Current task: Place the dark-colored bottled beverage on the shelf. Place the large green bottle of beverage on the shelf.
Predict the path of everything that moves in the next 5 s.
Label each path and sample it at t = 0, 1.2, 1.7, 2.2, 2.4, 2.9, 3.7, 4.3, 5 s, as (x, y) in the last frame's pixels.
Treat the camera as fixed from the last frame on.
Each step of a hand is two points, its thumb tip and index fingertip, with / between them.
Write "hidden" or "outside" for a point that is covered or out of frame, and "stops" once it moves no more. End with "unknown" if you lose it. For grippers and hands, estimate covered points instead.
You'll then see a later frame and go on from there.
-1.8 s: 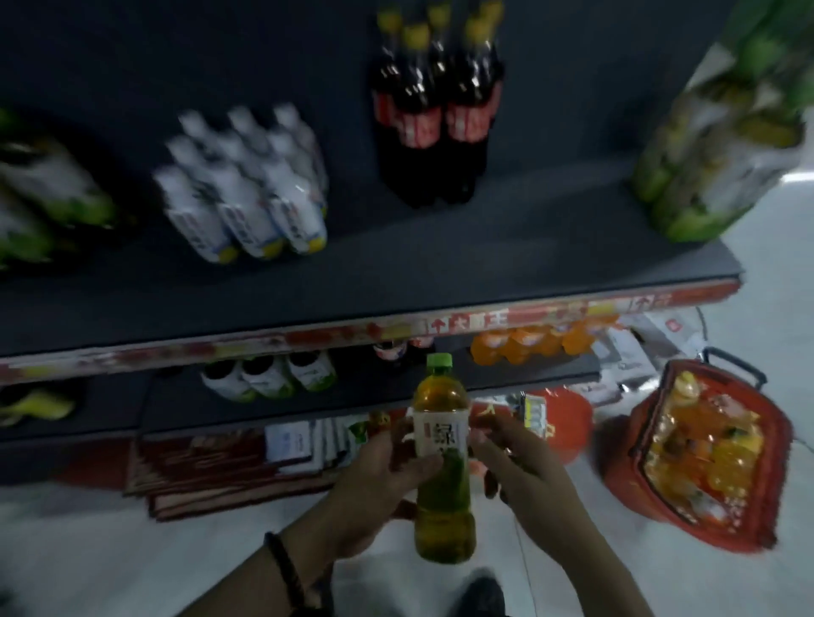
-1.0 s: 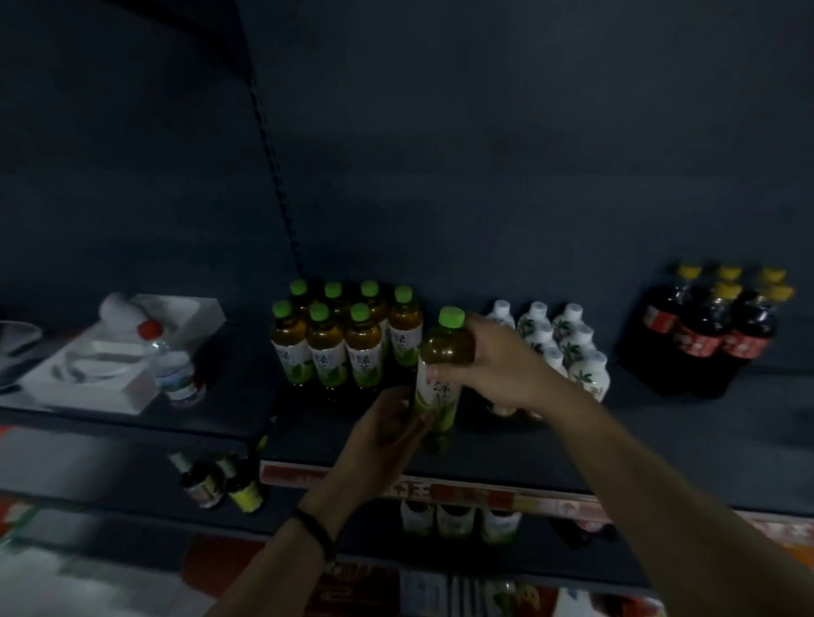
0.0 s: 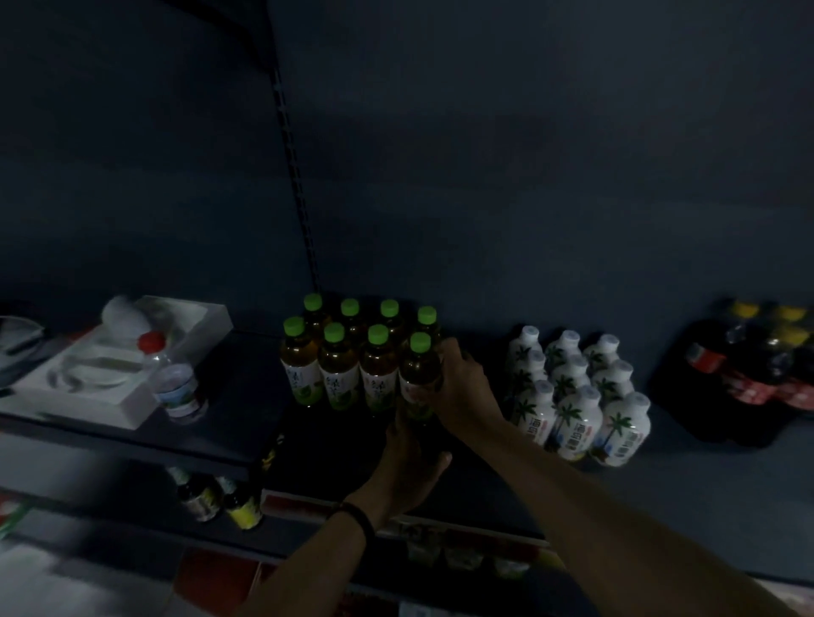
large green tea bottle: (511, 564) (511, 564) (511, 564) (513, 552) (519, 565) outside outside outside outside
left hand: (453, 452)/(417, 389) outside outside (503, 592)/(503, 548) (508, 602)/(507, 572) outside outside outside outside
right hand: (409, 386)/(433, 351) outside unknown

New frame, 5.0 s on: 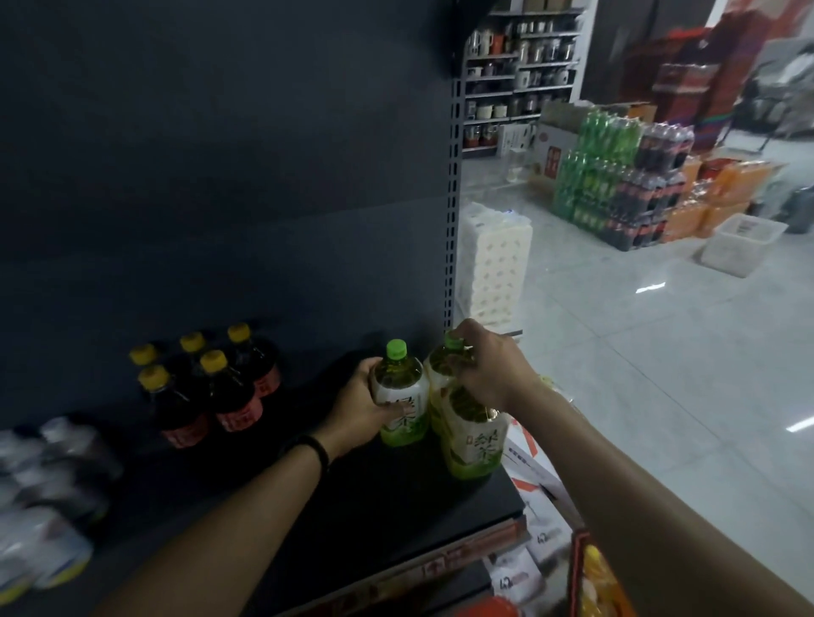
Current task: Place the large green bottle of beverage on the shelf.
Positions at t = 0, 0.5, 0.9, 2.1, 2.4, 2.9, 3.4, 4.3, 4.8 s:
large green tea bottle: (399, 397) (400, 395) (398, 379) stops
large green tea bottle: hidden hidden hidden outside outside outside outside (399, 457) (410, 442)
left hand: (410, 412)/(388, 367) (408, 417)/(383, 364) (307, 511)/(302, 517) outside outside outside outside (418, 481)/(390, 425) (422, 469)/(382, 407)
right hand: (455, 361)/(455, 338) (457, 359)/(453, 337) (345, 400)/(337, 390) outside outside outside outside (459, 451)/(495, 394) (463, 450)/(488, 400)

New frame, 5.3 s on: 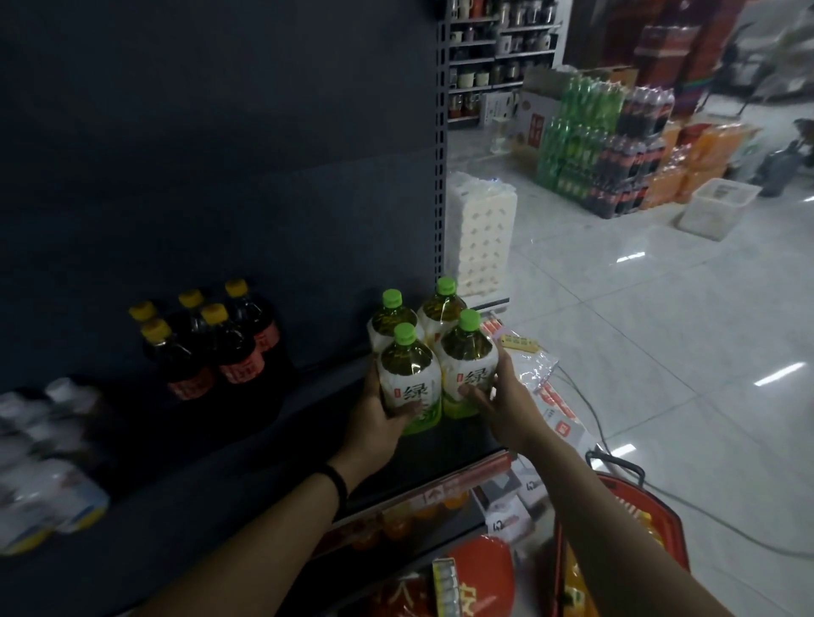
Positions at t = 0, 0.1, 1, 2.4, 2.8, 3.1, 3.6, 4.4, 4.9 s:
large green tea bottle: outside outside outside outside outside (50, 498) (308, 381) (338, 361) (339, 361)
left hand: (417, 412)/(383, 357) (411, 415)/(375, 358) outside outside outside (36, 541)/(72, 451) (330, 397)/(299, 359) (350, 386)/(327, 342) (352, 391)/(323, 345)
right hand: (464, 393)/(484, 341) (460, 394)/(490, 355) outside outside outside (34, 567)/(84, 450) (363, 379)/(370, 350) (377, 383)/(411, 320) (374, 391)/(419, 342)

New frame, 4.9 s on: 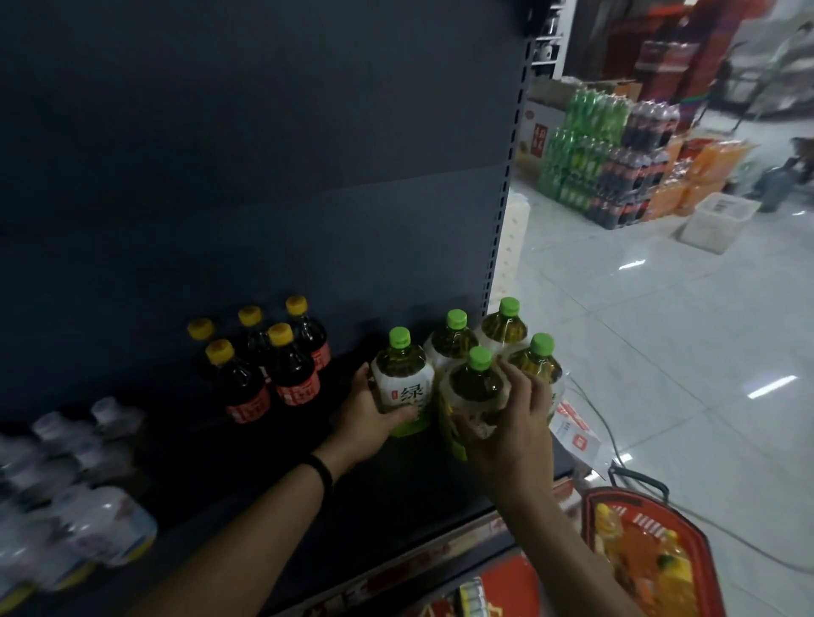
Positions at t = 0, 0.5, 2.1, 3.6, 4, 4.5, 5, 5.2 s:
large green tea bottle: (403, 384) (400, 362) stops
large green tea bottle: hidden hidden outside (345, 521) (398, 437) (417, 424) stops
left hand: (416, 415)/(378, 365) outside outside (365, 540)/(354, 471) (428, 448)/(385, 403) (441, 443)/(399, 397) (370, 357)/(356, 341) (413, 353)/(390, 320)
right hand: (452, 420)/(497, 368) (305, 600)/(305, 589) outside/(193, 600) (367, 568)/(393, 468) (457, 443)/(495, 405) (455, 428)/(509, 380) (481, 319)/(481, 299) (453, 327)/(442, 306)

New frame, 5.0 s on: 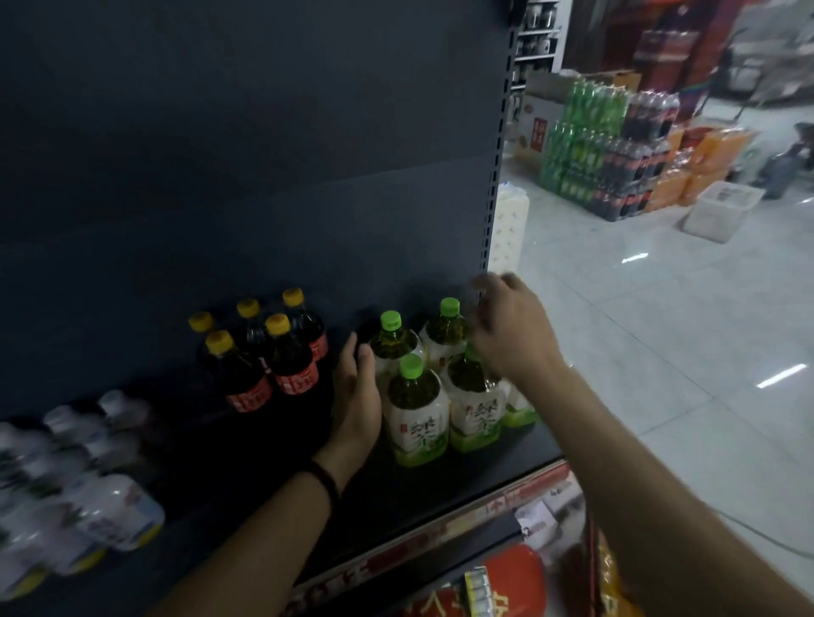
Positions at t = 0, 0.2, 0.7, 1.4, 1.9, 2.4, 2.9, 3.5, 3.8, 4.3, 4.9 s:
large green tea bottle: hidden hidden hidden hidden hidden hidden (120, 610) outside outside outside (290, 509)
left hand: (364, 345)/(352, 331) (405, 339)/(383, 309) (436, 430)/(386, 323) (410, 423)/(365, 358) outside outside outside outside outside outside (310, 540)/(286, 479)
right hand: (470, 305)/(471, 285) (446, 314)/(435, 295) (451, 326)/(441, 316) (416, 314)/(411, 305) outside outside outside/(165, 595) outside unknown

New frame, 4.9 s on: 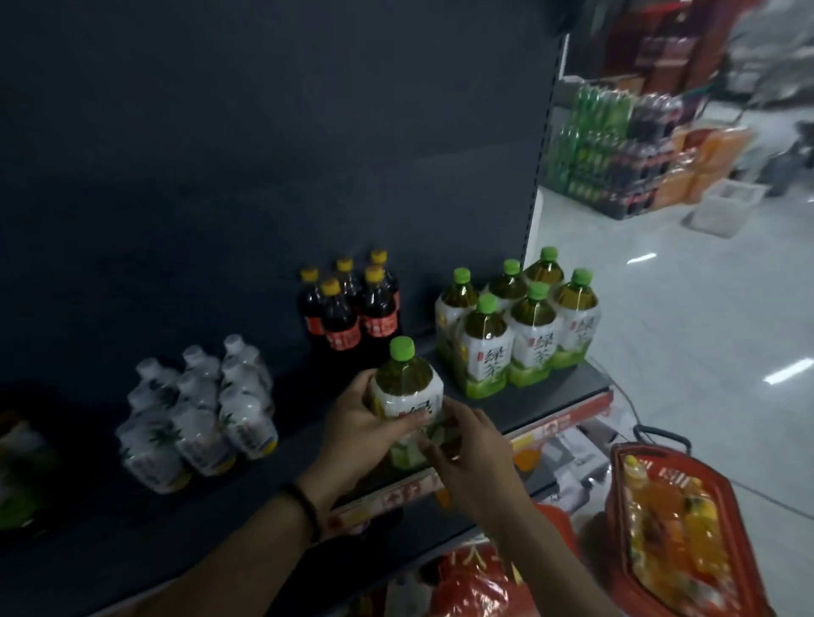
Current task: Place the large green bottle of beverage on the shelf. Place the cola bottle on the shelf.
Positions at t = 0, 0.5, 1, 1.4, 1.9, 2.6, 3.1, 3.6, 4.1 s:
large green tea bottle: (407, 403) (418, 365) (435, 364) (435, 364) (435, 364) (435, 364) (435, 364) (435, 364) hidden
yellow-capped cola bottle: (342, 335) (342, 335) (342, 335) (342, 335) (341, 336) (273, 363) (247, 371) (233, 402) outside
yellow-capped cola bottle: (380, 322) (380, 322) (380, 322) (380, 322) (380, 322) (380, 322) (345, 341) (306, 364) (175, 518)
left hand: (431, 418)/(403, 382) (427, 380)/(401, 342) (446, 381)/(415, 341) (362, 347)/(346, 335) (356, 358)/(335, 343) (276, 358)/(297, 362) (251, 370)/(254, 357) (241, 411)/(229, 379) (62, 616)/(51, 585)
right hand: (425, 440)/(434, 397) (450, 405)/(450, 379) (458, 398)/(460, 367) (397, 286)/(400, 277) (358, 294)/(373, 275) (345, 319)/(369, 304) (315, 357)/(343, 332) (285, 357)/(283, 340) (134, 559)/(146, 503)

